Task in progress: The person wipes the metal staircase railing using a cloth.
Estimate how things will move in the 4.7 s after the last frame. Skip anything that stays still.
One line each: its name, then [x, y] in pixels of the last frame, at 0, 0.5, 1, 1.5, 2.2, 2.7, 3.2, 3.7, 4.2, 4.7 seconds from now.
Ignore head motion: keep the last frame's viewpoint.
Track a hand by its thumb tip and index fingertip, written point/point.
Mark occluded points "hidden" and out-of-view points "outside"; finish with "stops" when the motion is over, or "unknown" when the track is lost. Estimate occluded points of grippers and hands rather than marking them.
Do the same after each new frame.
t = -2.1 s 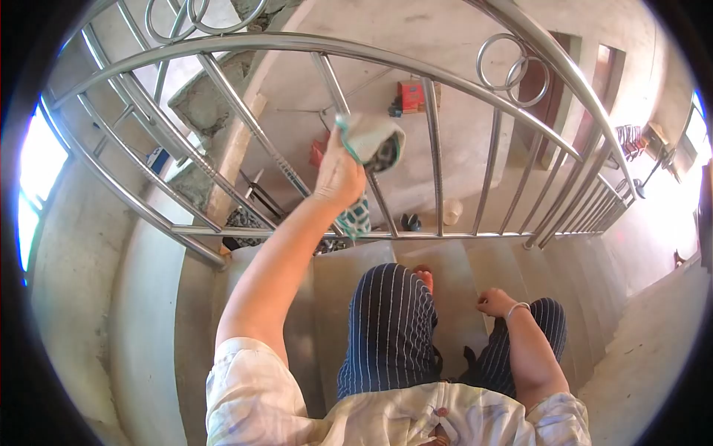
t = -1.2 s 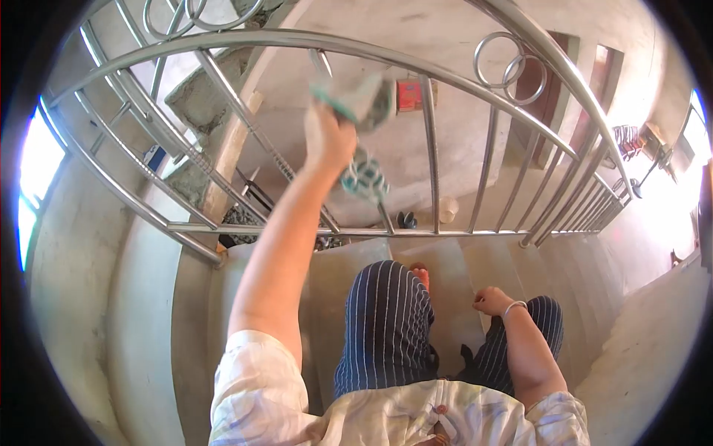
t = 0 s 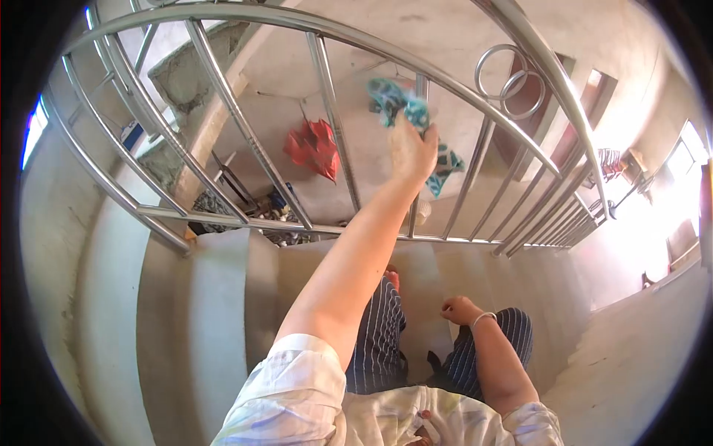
teal patterned cloth: [407, 114] [416, 96] [429, 169] [430, 174] [295, 110] [243, 53] [280, 160] [270, 125] [231, 148] [153, 35]
left hand: [433, 130]/[414, 119] [443, 112]/[429, 104] [427, 171]/[423, 162] [429, 184]/[424, 172] [295, 113]/[284, 93] [226, 56]/[224, 62] [278, 165]/[276, 152] [258, 126]/[260, 125] [218, 153]/[209, 141] [143, 26]/[147, 28]

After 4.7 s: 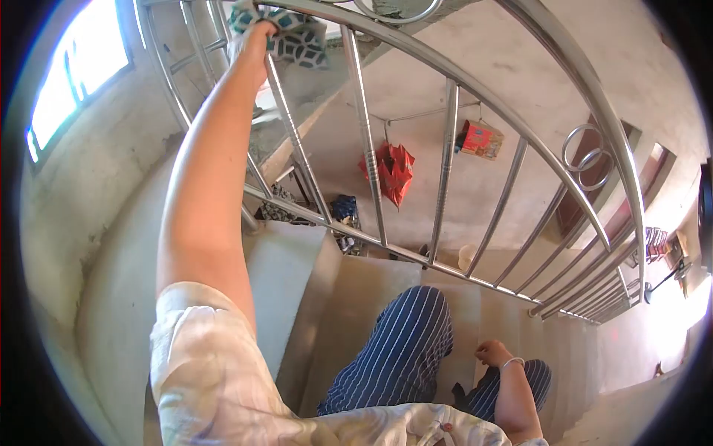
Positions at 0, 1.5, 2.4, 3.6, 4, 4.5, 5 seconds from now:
teal patterned cloth: [283, 33] [322, 192] [305, 196] [253, 185] [282, 196] [306, 213] [340, 209]
left hand: [273, 22]/[276, 25] [321, 195]/[313, 194] [303, 193]/[302, 187] [248, 179]/[243, 162] [279, 197]/[271, 182] [302, 216]/[299, 196] [346, 224]/[342, 208]
right hand: [477, 355]/[479, 353] [471, 354]/[473, 351] [476, 341]/[478, 341] [471, 345]/[472, 344] stops

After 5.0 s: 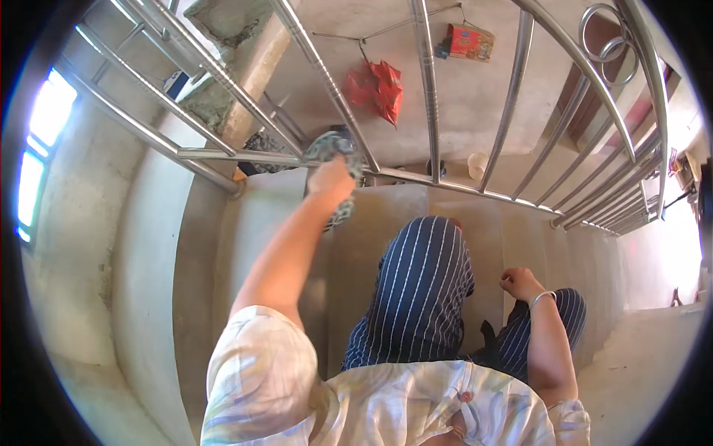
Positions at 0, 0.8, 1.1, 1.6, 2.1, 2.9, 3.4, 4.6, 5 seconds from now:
teal patterned cloth: [336, 162] [371, 182] [391, 180] [404, 162] [429, 184] [460, 127] [463, 89] [462, 124] [461, 158]
left hand: [347, 177]/[339, 160] [381, 201]/[375, 180] [390, 187]/[387, 177] [404, 195]/[401, 167] [429, 208]/[431, 186] [448, 140]/[445, 131] [466, 92]/[448, 68] [451, 125]/[429, 106] [459, 161]/[445, 145]

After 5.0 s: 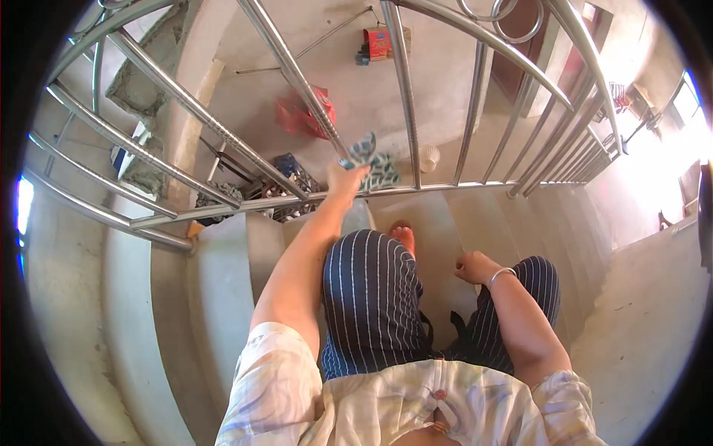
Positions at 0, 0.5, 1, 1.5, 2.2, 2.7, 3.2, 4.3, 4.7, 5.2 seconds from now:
teal patterned cloth: [371, 164] [336, 100] [107, 73] [218, 101] [169, 58] [278, 158] [211, 94] [64, 124] [101, 95] [72, 164]
left hand: [369, 167]/[353, 156] [331, 109]/[315, 93] [86, 102]/[84, 98] [214, 97]/[204, 96] [156, 43]/[153, 43] [276, 154]/[262, 145] [195, 88]/[184, 87] [54, 121]/[50, 128] [90, 88]/[84, 99] [64, 152]/[65, 152]

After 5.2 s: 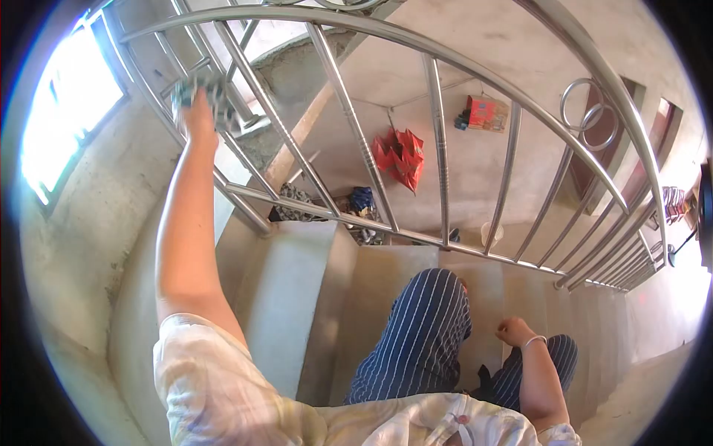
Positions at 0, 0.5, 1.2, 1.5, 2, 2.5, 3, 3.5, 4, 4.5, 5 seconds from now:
teal patterned cloth: [204, 99] [256, 99] [250, 61] [303, 153] [292, 142] [294, 138] [331, 212] [370, 147] [408, 213] [448, 142] [447, 231]
left hand: [203, 84]/[198, 85] [263, 96]/[258, 98] [255, 44]/[243, 45] [309, 146]/[299, 144] [295, 128]/[280, 125] [295, 118]/[292, 120] [331, 201]/[325, 198] [388, 141]/[370, 138] [400, 199]/[402, 198] [468, 139]/[456, 127] [458, 233]/[451, 227]

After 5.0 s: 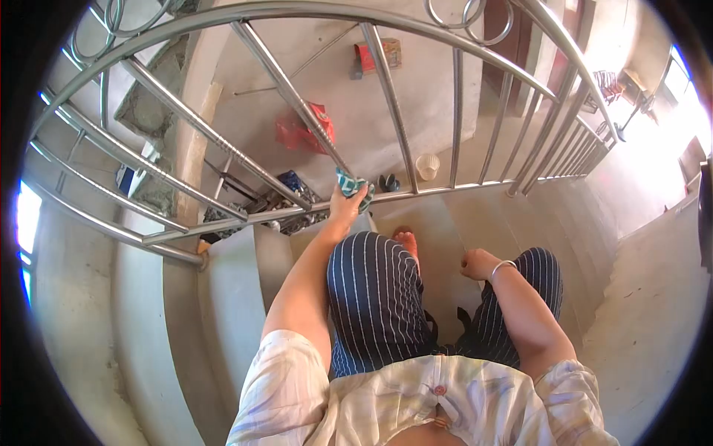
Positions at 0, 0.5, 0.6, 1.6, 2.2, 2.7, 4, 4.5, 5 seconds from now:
teal patterned cloth: [355, 187] [286, 84] [324, 134] [407, 132] [387, 79] [404, 116] [455, 143] [463, 138] [458, 88]
left hand: [367, 186]/[359, 182] [305, 75]/[295, 68] [340, 132]/[321, 123] [425, 135]/[416, 131] [413, 86]/[407, 85] [423, 117]/[415, 120] [445, 168]/[445, 176] [436, 174]/[436, 176] [442, 177]/[442, 177]
right hand: [464, 271]/[464, 266] [461, 272]/[462, 269] [462, 272]/[463, 268] [467, 268]/[465, 265] [466, 267]/[464, 265] [476, 268]/[475, 263] [474, 141]/[481, 132] [470, 131]/[472, 116] [462, 83]/[472, 63]

